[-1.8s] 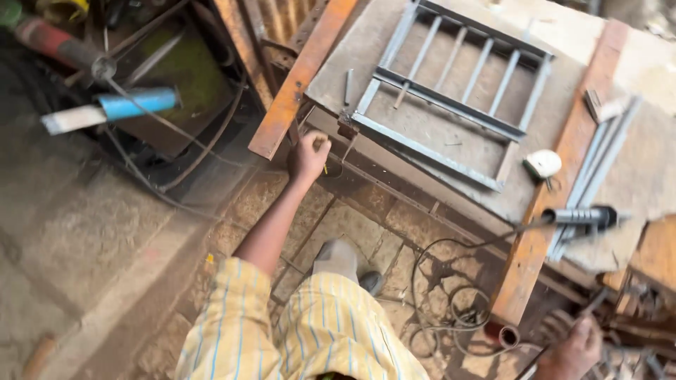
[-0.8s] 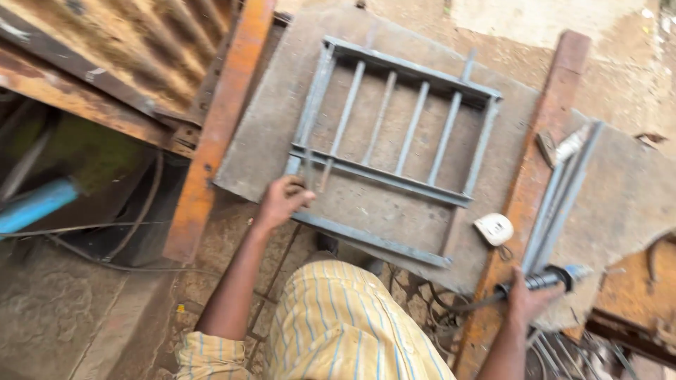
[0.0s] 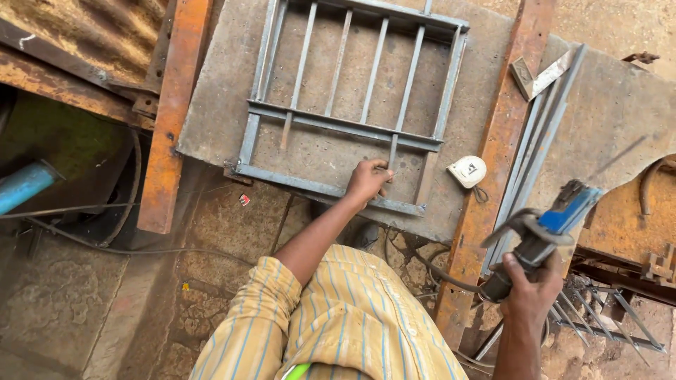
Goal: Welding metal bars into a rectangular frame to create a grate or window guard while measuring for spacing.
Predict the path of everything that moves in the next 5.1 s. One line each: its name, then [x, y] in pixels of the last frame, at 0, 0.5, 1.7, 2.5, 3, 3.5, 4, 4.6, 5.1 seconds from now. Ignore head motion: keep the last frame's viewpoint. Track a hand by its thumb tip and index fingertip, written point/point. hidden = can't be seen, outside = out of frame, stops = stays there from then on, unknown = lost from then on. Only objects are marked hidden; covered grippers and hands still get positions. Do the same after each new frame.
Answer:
black and blue welding electrode holder: [537, 243] [511, 250] [430, 218] [427, 214] [437, 210] [421, 218] [425, 218] stops
right hand: [510, 256]/[537, 236] [506, 260]/[535, 217] [429, 233]/[444, 196] [428, 228]/[443, 191] [441, 219]/[449, 190] [421, 236]/[434, 194] [425, 232]/[440, 194] stops

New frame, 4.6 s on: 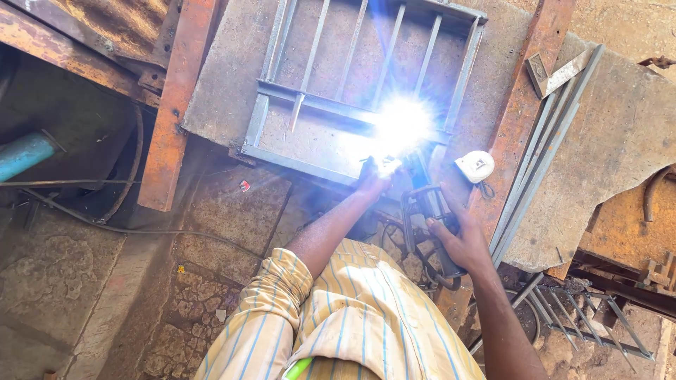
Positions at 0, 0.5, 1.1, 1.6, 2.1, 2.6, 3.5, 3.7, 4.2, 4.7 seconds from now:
black and blue welding electrode holder: [434, 211] [434, 210] [436, 206] [434, 206] [430, 200] [433, 191] [494, 224] [486, 223] [451, 206] [449, 200]
left hand: [400, 162]/[399, 164] [400, 164]/[398, 161] [401, 165]/[397, 161] [399, 162]/[397, 158] [393, 160]/[390, 158] [383, 149]/[380, 145] [393, 164]/[387, 156] [397, 161]/[389, 157] [396, 161]/[388, 160] [397, 162]/[384, 163]
right hand: [430, 223]/[444, 183] [430, 223]/[447, 185] [433, 224]/[447, 183] [433, 220]/[449, 180] [428, 217]/[446, 181] [423, 210]/[444, 173] [527, 235]/[486, 220] [504, 255]/[483, 212] [447, 238]/[466, 192] [452, 227]/[460, 188]

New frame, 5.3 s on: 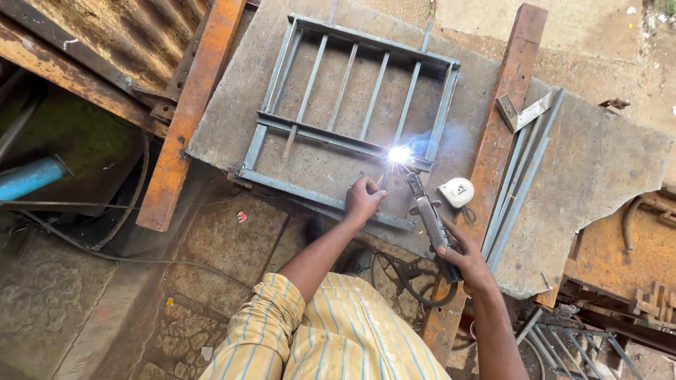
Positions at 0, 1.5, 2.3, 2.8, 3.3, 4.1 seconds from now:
black and blue welding electrode holder: [431, 224] [443, 223] [412, 232] [302, 194] [282, 198] [342, 202]
short gray metal bar: [384, 177] [376, 166] stops
left hand: [386, 192]/[375, 193] [232, 194]/[235, 194] [181, 200]/[187, 200] [128, 229]/[136, 228] [123, 233]/[128, 233] [132, 210]/[139, 210]
right hand: [439, 252]/[445, 219] [454, 239]/[453, 220] [418, 243]/[404, 232] [296, 217]/[307, 192] [269, 210]/[297, 167] [330, 198]/[372, 190]

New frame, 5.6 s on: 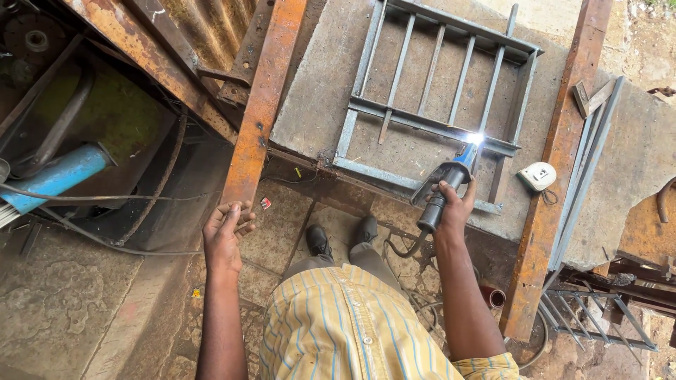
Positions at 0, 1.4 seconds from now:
black and blue welding electrode holder: [448, 188] [447, 174]
right hand: [441, 185]/[474, 178] [452, 162]/[458, 158]

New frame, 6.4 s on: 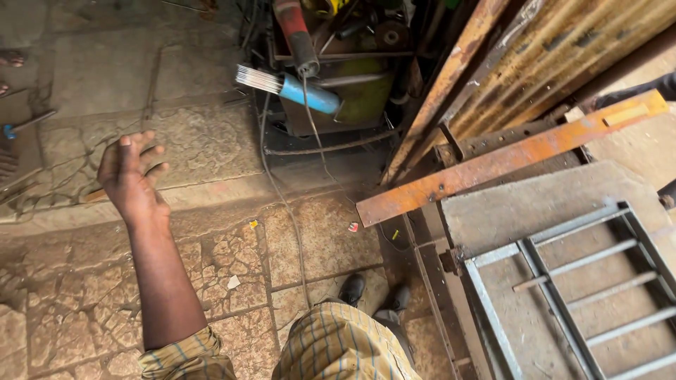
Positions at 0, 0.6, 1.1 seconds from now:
left hand: [125, 136]/[134, 138] [166, 165]/[174, 161] [203, 169]/[210, 168]

